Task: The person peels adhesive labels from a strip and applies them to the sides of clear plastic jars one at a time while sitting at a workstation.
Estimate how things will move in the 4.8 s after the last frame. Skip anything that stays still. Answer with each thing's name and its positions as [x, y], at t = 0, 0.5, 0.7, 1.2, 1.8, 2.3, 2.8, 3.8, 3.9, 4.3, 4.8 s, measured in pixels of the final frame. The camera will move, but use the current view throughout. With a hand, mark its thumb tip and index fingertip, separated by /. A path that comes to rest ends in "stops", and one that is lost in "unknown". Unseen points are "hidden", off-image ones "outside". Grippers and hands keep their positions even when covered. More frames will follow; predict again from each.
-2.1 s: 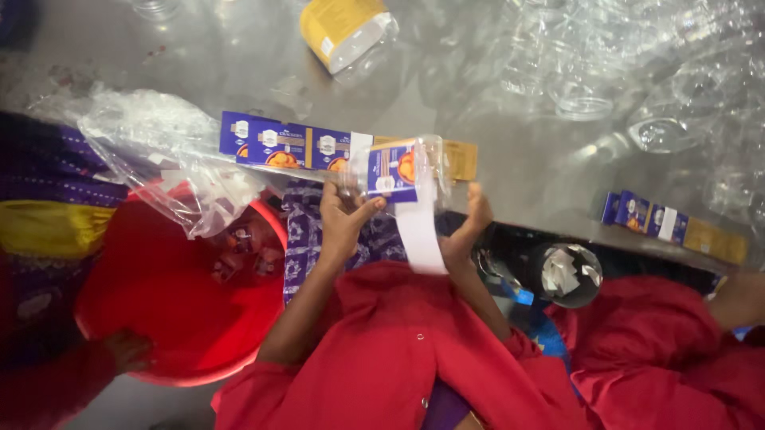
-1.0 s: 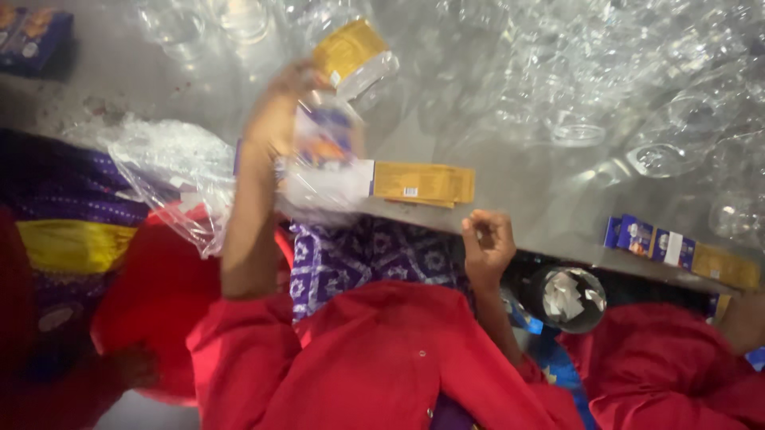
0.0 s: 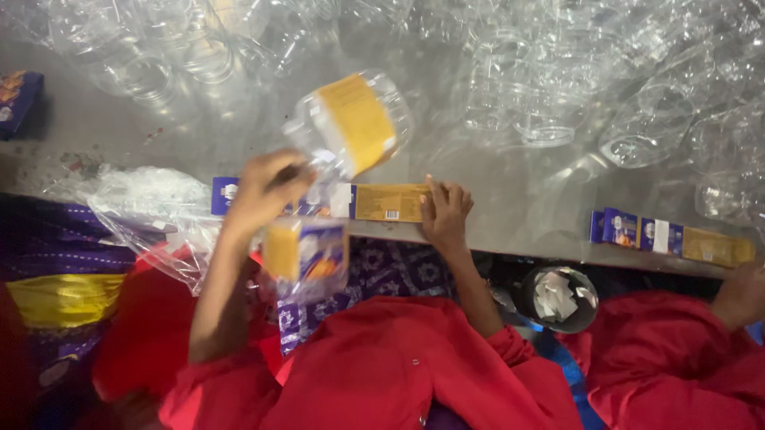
clear plastic jar with purple and gold label: [307, 257] [250, 413] [269, 361] hidden hidden hidden hidden hidden hidden hidden hidden
clear plastic jar with purple and gold label: [353, 123] [231, 321] hidden hidden hidden hidden hidden hidden hidden hidden hidden
purple and gold label: hidden hidden hidden [382, 200] [383, 192] [434, 215] [430, 247] [380, 254] [381, 256] [385, 262] [397, 252]
left hand: [308, 180]/[307, 174] [223, 359]/[220, 356] [257, 290]/[252, 290] [414, 231]/[418, 206] [420, 210]/[426, 199] [513, 257]/[504, 247] [430, 260]/[416, 267] [390, 256]/[393, 247] [394, 257]/[397, 249] [395, 257]/[397, 249] [388, 255]/[393, 251]
right hand: [423, 199]/[427, 178] [425, 200]/[428, 186] [428, 201]/[432, 190] [425, 207]/[436, 197] [420, 217]/[430, 192] [407, 217]/[419, 197] [461, 204]/[459, 197] [403, 247]/[404, 234] [399, 248]/[399, 240] [406, 250]/[407, 237] [454, 237]/[452, 216]

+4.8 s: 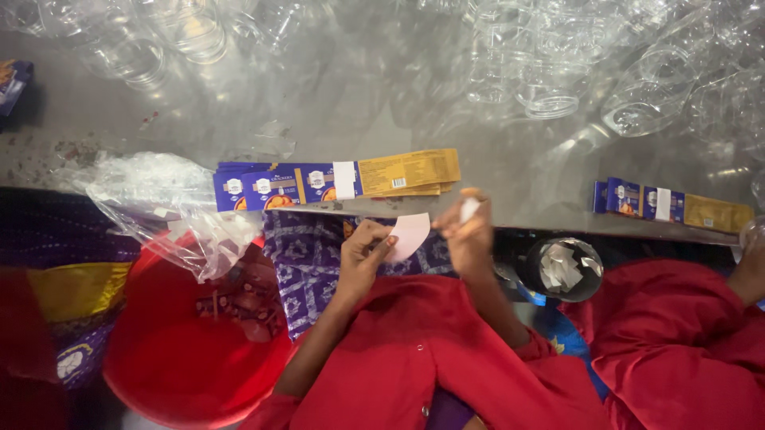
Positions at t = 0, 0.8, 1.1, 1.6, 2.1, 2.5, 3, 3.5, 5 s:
purple and gold label: [403, 236] [401, 261] [399, 277] [430, 259] [438, 268] [426, 252] [411, 221] [563, 214] [407, 303]
left hand: [394, 240]/[398, 236] [405, 249]/[398, 247] [407, 253]/[410, 242] [425, 253]/[425, 236] [439, 259]/[439, 241] [423, 246]/[423, 238] [404, 222]/[387, 200] outside [382, 314]/[367, 281]
right hand: [460, 219]/[458, 198] [419, 229]/[425, 221] [408, 243]/[407, 228] [499, 223]/[479, 227] [487, 233]/[484, 231] [560, 255]/[567, 249] [451, 239]/[458, 225] [558, 217]/[553, 209] [434, 262]/[432, 256]

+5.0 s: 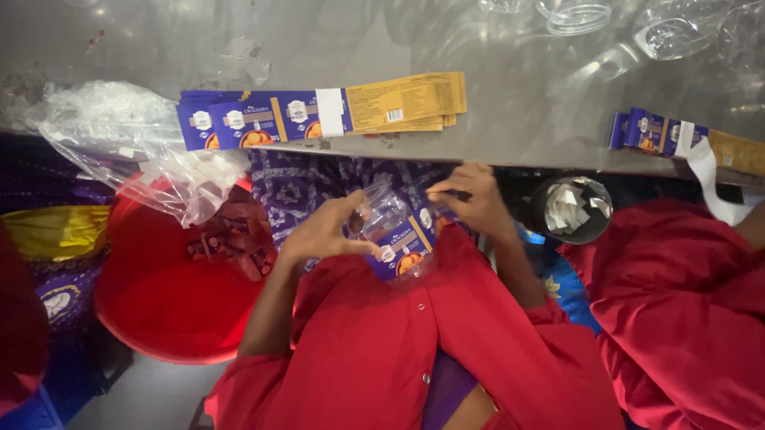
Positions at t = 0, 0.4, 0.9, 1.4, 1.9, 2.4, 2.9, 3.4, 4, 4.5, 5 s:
purple and gold label: [406, 242] [392, 198] [408, 156] [372, 179] hidden hidden hidden hidden hidden hidden hidden
clear plastic jar: [394, 229] [392, 201] [401, 158] [353, 178] [228, 233] hidden hidden hidden hidden hidden hidden
purple and gold label: hidden hidden hidden hidden [373, 97] [381, 115] [401, 120] [440, 162] [405, 163] [399, 177] [410, 198]
left hand: [379, 254]/[363, 219] [352, 208]/[354, 181] [378, 193]/[363, 175] [353, 209]/[320, 195] [367, 151]/[362, 142] [423, 132]/[423, 116] [469, 148]/[466, 147] [413, 168]/[409, 164] [409, 191]/[412, 181] stops
right hand: [437, 199]/[434, 192] [436, 173]/[427, 162] [412, 190]/[407, 184] [407, 168]/[420, 140] [451, 117]/[446, 92] [488, 114]/[495, 104] [462, 113]/[465, 109] [476, 132]/[465, 132] [410, 188]/[405, 167] [415, 185]/[412, 172] [421, 175]/[414, 173]

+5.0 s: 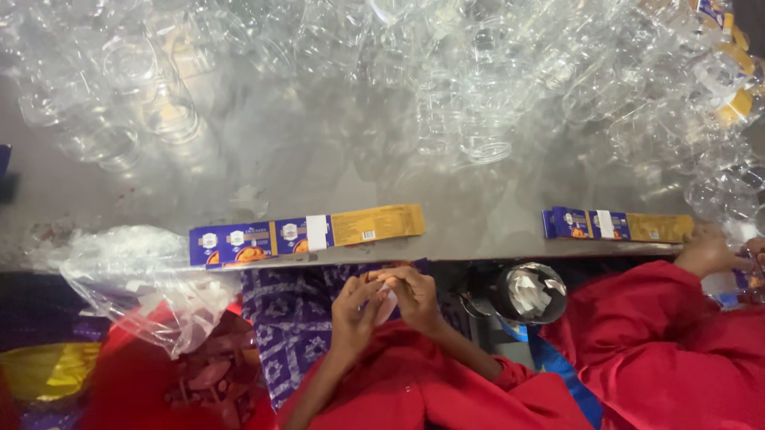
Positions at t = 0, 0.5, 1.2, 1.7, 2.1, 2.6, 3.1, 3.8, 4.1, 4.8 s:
purple and gold label: [382, 299] [366, 294] [362, 310] [358, 340] [363, 332] [375, 330] [383, 299] [382, 267] [375, 253] [541, 235]
left hand: [381, 294]/[382, 283] [331, 291]/[336, 288] [362, 300]/[359, 296] [376, 314]/[373, 283] [371, 300]/[372, 287] [374, 294]/[376, 279] [383, 294]/[384, 276] [382, 264]/[382, 248] [379, 252]/[363, 235] [180, 100]/[114, 86]
right hand: [389, 278]/[384, 277] [366, 314]/[378, 295] [379, 281]/[385, 272] [371, 282]/[372, 267] [371, 293]/[370, 279] [385, 289]/[384, 272] [504, 259]/[493, 272] [520, 284]/[517, 286] [465, 282]/[472, 277] [530, 248]/[525, 247]

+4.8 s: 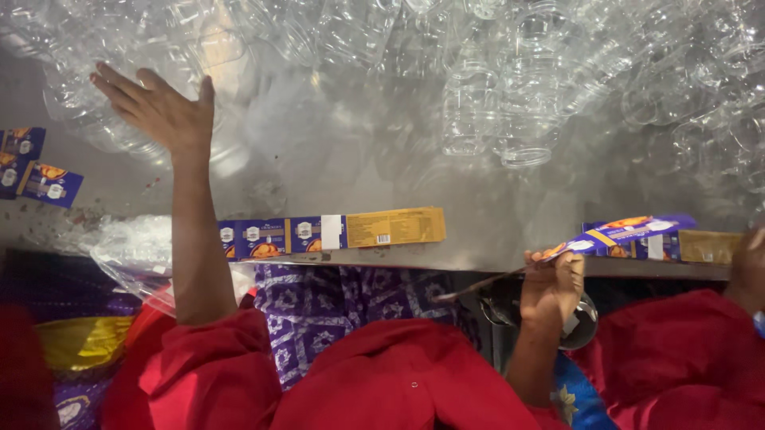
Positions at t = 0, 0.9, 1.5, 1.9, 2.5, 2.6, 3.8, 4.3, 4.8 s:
purple and gold label: [580, 244] [478, 256] [415, 329] [412, 340] [377, 271] [383, 269] [402, 283] [242, 381] [217, 377]
clear plastic jar: hidden [350, 213] [384, 317] [397, 327] [381, 259] [379, 258] [389, 283] [237, 371] [220, 377]
left hand: [206, 86]/[142, 74] [327, 214]/[313, 193] [352, 298]/[360, 292] [388, 350]/[360, 325] [354, 296]/[347, 282] [362, 297]/[351, 287] [385, 304]/[372, 298] [248, 330]/[230, 329] [385, 246]/[384, 224]
right hand: [567, 257]/[561, 255] [504, 255]/[513, 253] [455, 296]/[454, 288] [438, 296]/[447, 263] [409, 298]/[456, 251] [404, 294]/[457, 260] [406, 291]/[428, 282] [437, 251]/[450, 238] [440, 234]/[442, 222]

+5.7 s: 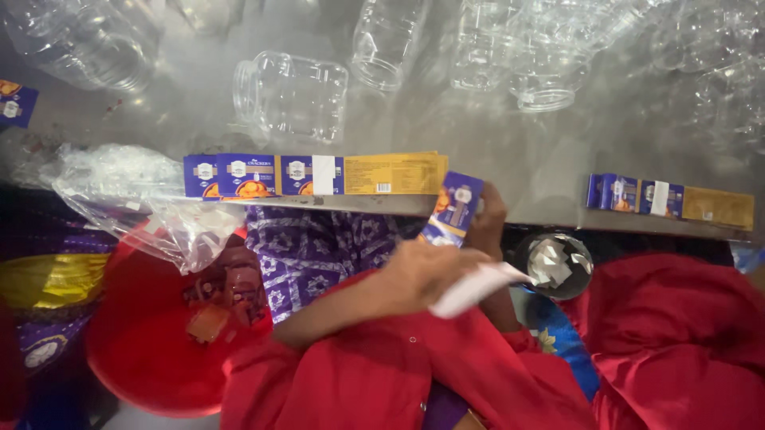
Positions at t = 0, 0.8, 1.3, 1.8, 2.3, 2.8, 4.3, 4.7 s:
purple and gold label: [452, 239] [381, 235] [403, 242] [341, 256] [401, 266] [422, 258] [526, 207] [585, 213]
clear plastic jar: [292, 97] [292, 97] [292, 97] [292, 97] [292, 97] [292, 97] [292, 97] [344, 180]
left hand: [458, 275]/[473, 256] [395, 245]/[397, 237] [393, 244]/[396, 234] [243, 240]/[260, 237] [407, 251]/[409, 239] [418, 253]/[424, 235] [278, 140]/[248, 117] [329, 187]/[332, 182]
right hand: [461, 195]/[466, 185] [395, 237]/[391, 224] [487, 212]/[482, 197] [448, 244]/[449, 239] [420, 236]/[423, 224] [449, 235]/[446, 227] [539, 201]/[532, 193] [571, 207]/[590, 207]

